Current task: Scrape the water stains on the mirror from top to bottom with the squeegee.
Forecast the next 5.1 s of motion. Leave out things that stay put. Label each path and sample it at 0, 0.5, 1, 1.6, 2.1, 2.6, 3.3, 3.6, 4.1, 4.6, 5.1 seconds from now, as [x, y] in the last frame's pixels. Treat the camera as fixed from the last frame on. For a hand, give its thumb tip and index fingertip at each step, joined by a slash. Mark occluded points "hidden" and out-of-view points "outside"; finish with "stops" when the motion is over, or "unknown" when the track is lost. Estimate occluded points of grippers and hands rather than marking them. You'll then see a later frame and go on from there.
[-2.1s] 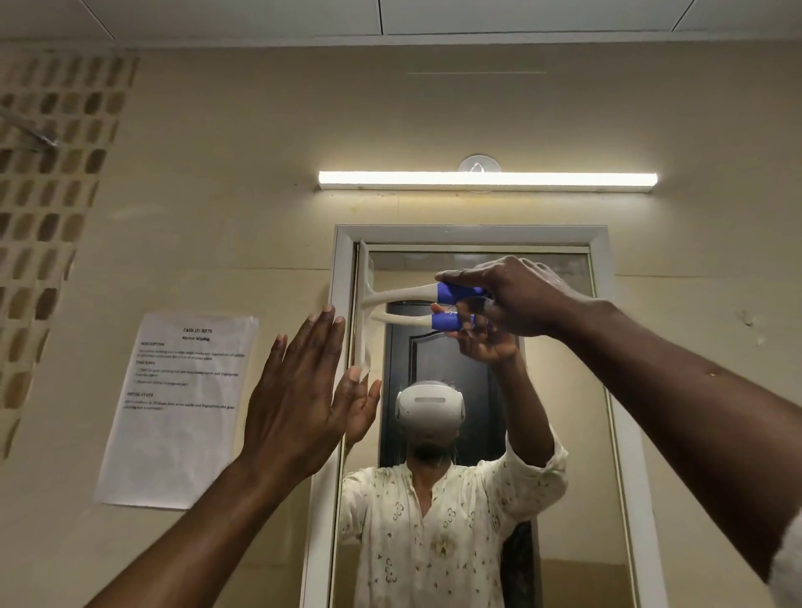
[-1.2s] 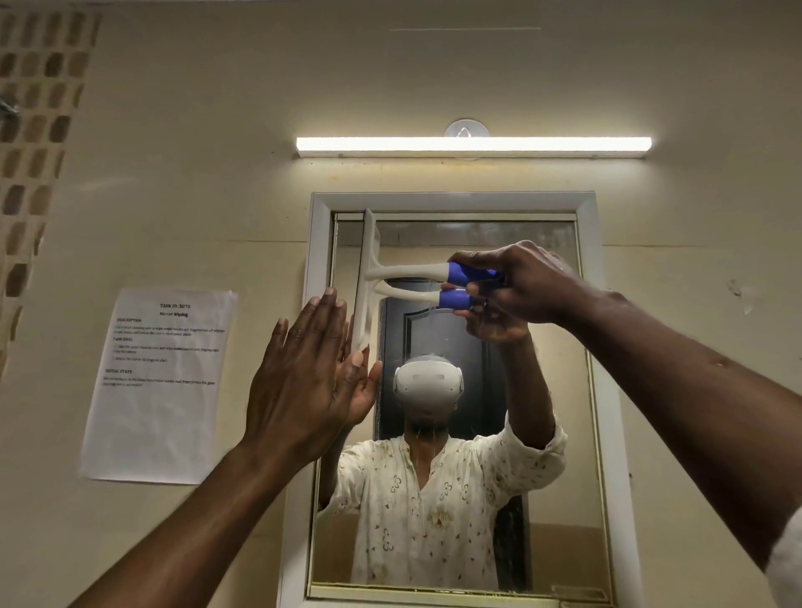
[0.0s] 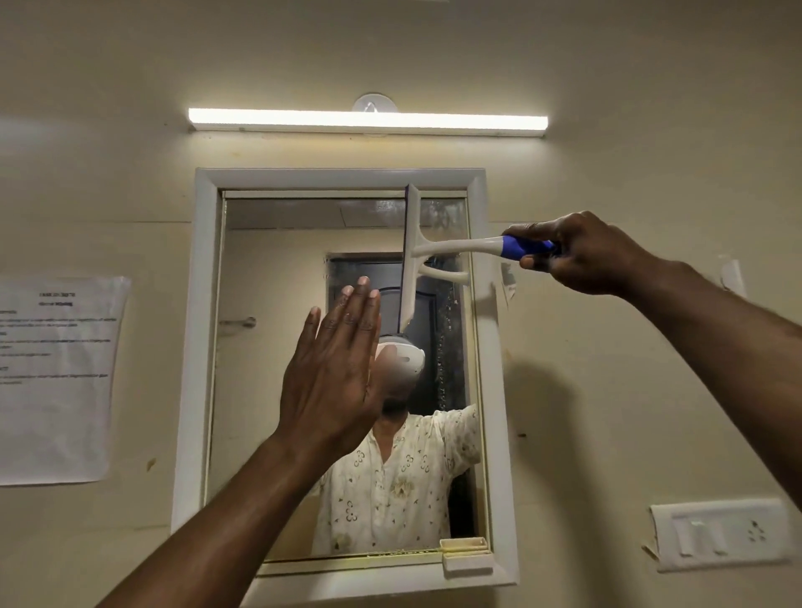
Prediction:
white squeegee with blue handle: [486, 246] [550, 242] [552, 237] [366, 298] [290, 336] [307, 336] [430, 338] [483, 339] [543, 334] [567, 336] [395, 388]
left hand: [384, 350]/[372, 296] [442, 356]/[423, 301] [419, 364]/[400, 311] [255, 387]/[234, 317] [163, 408]/[143, 342] [183, 414]/[164, 352] [314, 410]/[296, 347] [384, 408]/[365, 349] [448, 409]/[426, 351] [417, 418]/[395, 355] [265, 450]/[245, 382]
right hand: [527, 259]/[505, 225] [589, 255]/[569, 223] [596, 249]/[573, 216] [411, 319]/[385, 275] [324, 346]/[305, 305] [340, 346]/[323, 305] [471, 348]/[448, 314] [526, 349]/[501, 317] [591, 344]/[560, 315] [614, 349]/[586, 317] [442, 410]/[415, 365]

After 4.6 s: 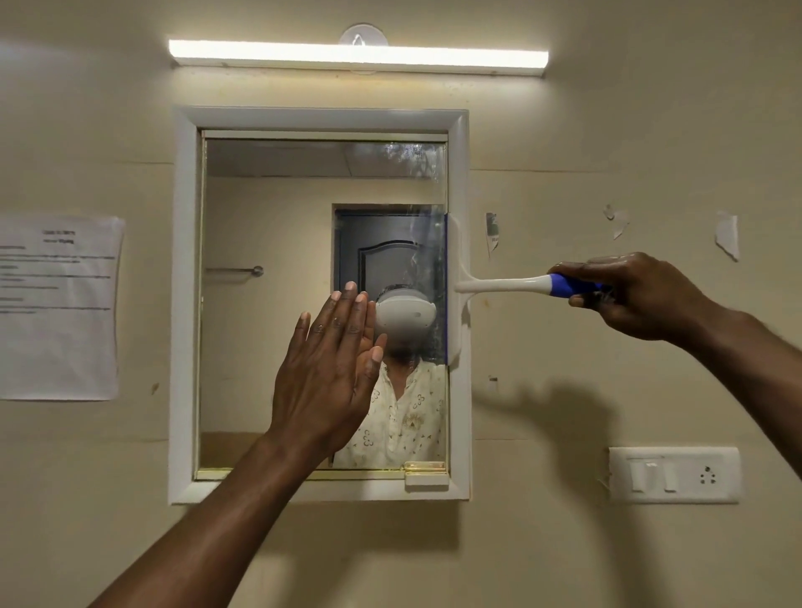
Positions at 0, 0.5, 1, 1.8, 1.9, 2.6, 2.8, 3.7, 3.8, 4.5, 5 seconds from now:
white squeegee with blue handle: [535, 285] [364, 326] [270, 361] [343, 383] [372, 386] [507, 397] [515, 395] [492, 396] [449, 401] [275, 419] [321, 412]
left hand: [375, 350]/[361, 294] [237, 371]/[219, 311] [119, 388]/[110, 333] [222, 390]/[214, 338] [246, 389]/[239, 337] [402, 396]/[390, 345] [410, 396]/[397, 345] [297, 412]/[290, 353] [268, 413]/[260, 354] [134, 420]/[126, 364] [193, 420]/[186, 367]
right hand: [578, 298]/[554, 266] [405, 347]/[382, 306] [305, 381]/[282, 341] [376, 401]/[354, 361] [406, 409]/[385, 366] [551, 411]/[523, 383] [561, 411]/[533, 380] [536, 418]/[512, 381] [491, 425]/[466, 383] [310, 443]/[298, 400] [351, 433]/[340, 393]

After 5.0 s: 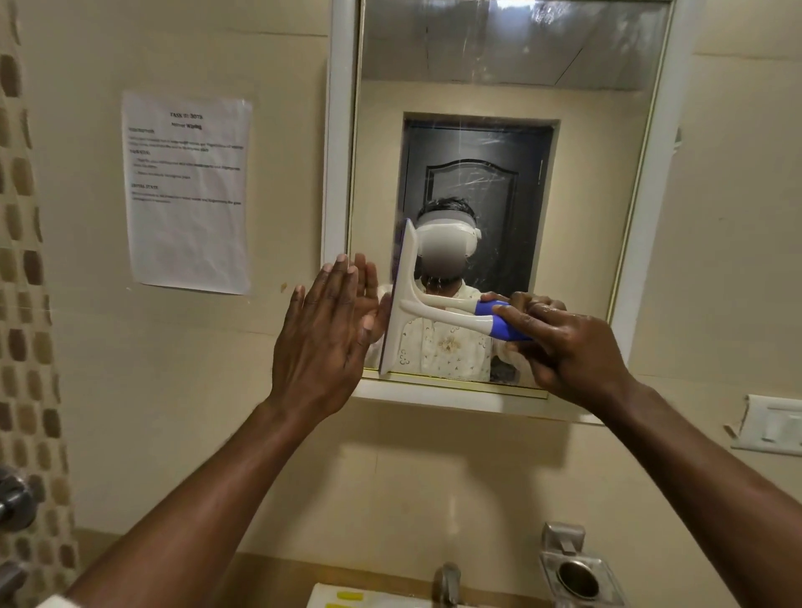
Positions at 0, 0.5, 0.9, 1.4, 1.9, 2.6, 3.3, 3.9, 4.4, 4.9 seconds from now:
white squeegee with blue handle: [477, 323] [556, 332] [612, 338] [696, 348] [736, 350] [647, 141] [596, 58] [587, 78] [572, 132] [566, 198]
left hand: [364, 317]/[350, 264] [446, 321]/[435, 267] [504, 324]/[495, 271] [540, 328]/[526, 273] [561, 330]/[546, 271] [532, 208]/[516, 137] [534, 129]/[521, 43] [503, 166]/[489, 99] [500, 213]/[491, 145] [497, 247]/[487, 183]
right hand: [511, 347]/[500, 306] [598, 354]/[581, 315] [660, 363]/[636, 325] [751, 375]/[724, 338] outside/[772, 340] [629, 196]/[650, 185] [565, 104]/[590, 103] [560, 113]/[581, 114] [545, 168]/[561, 171] [539, 233]/[550, 235]

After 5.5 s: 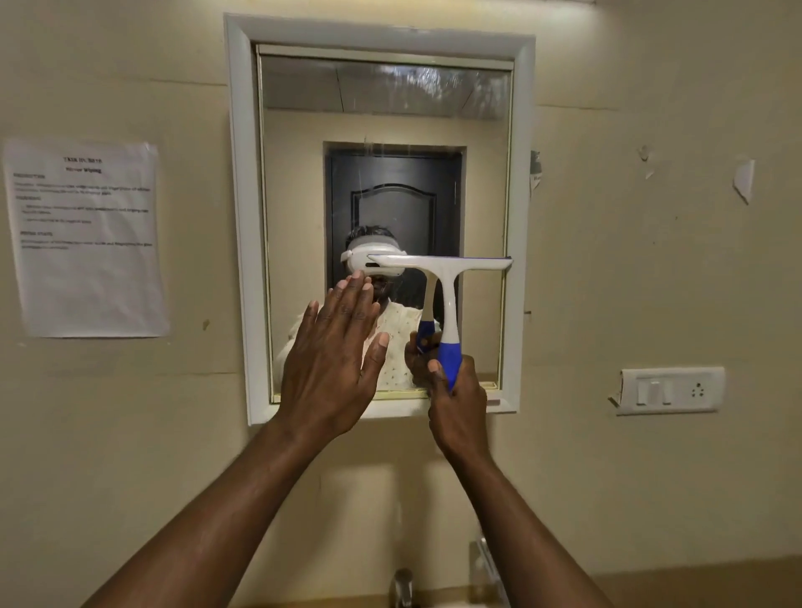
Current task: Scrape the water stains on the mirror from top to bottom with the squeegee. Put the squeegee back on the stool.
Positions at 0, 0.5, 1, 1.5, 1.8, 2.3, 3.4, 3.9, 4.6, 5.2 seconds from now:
white squeegee with blue handle: [450, 331] [449, 418] [450, 460] [427, 352] [385, 181] [347, 113] [349, 133] [333, 216] [333, 361] [333, 457]
left hand: [379, 334]/[367, 280] [359, 418]/[354, 369] [345, 443]/[338, 401] [356, 379]/[352, 329] [363, 258]/[369, 237] [340, 202]/[334, 167] [347, 196]/[358, 205] [338, 271]/[344, 277] [333, 399]/[338, 414] [330, 495]/[329, 512]
right hand: [432, 358]/[442, 355] [428, 449]/[434, 458] [429, 496]/[435, 507] [412, 376]/[412, 382] [382, 208]/[373, 220] [346, 145]/[344, 155] [346, 162]/[359, 101] [324, 242]/[338, 190] [378, 244]/[399, 192] [373, 293]/[391, 248]

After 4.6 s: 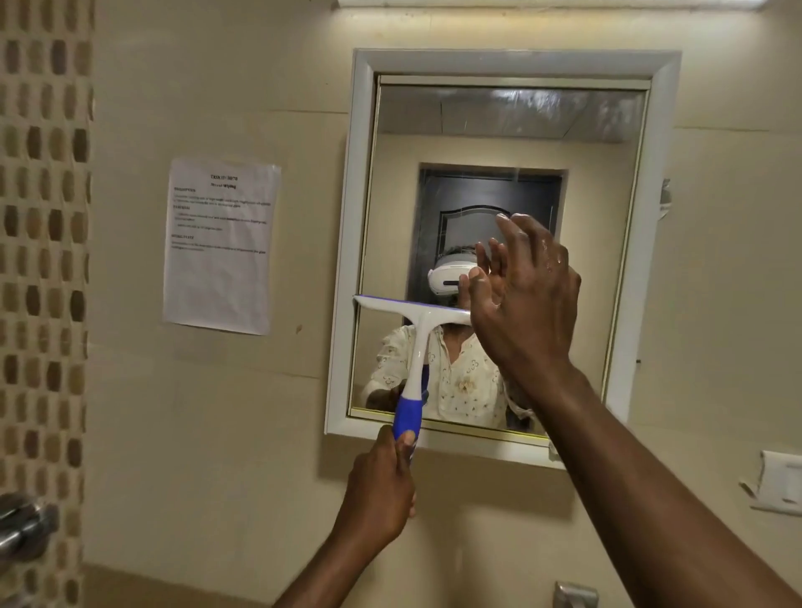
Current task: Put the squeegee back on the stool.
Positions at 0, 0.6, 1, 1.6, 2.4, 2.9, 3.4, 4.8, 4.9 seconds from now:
white squeegee with blue handle: [414, 385] [401, 484] [402, 507] [409, 447] [433, 345] [406, 333] [328, 363] [86, 472] [83, 483]
left hand: [410, 425]/[411, 440] [395, 525]/[391, 541] [396, 538]/[391, 557] [392, 490]/[410, 504] [428, 405]/[434, 382] [394, 386]/[412, 405] [305, 417]/[319, 451] [38, 530]/[50, 531] [37, 542]/[45, 542]
right hand: [476, 271]/[505, 219] [465, 322]/[489, 276] [479, 335]/[498, 289] [465, 392]/[471, 396] [423, 384]/[423, 385] [398, 381]/[394, 373] [416, 369]/[435, 317] [42, 537]/[46, 551] [36, 551]/[50, 556]

